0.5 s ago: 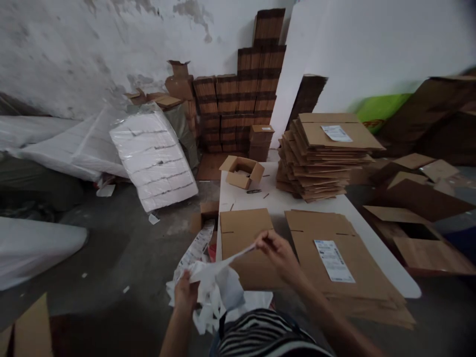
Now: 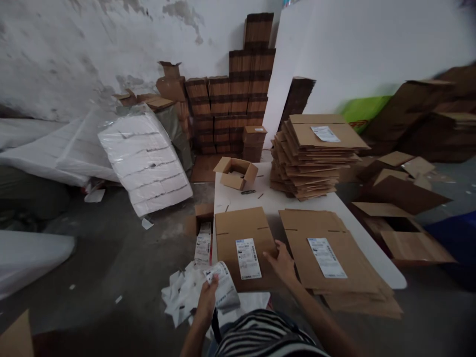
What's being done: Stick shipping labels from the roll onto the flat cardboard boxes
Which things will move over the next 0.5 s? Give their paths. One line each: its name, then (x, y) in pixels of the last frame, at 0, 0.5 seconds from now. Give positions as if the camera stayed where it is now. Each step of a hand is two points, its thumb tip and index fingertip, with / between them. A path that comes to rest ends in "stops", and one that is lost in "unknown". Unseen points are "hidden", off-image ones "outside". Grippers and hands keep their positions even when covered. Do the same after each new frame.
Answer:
strip of shipping labels: (221, 285) (224, 275)
left hand: (220, 272)/(222, 275) (226, 271)/(226, 261)

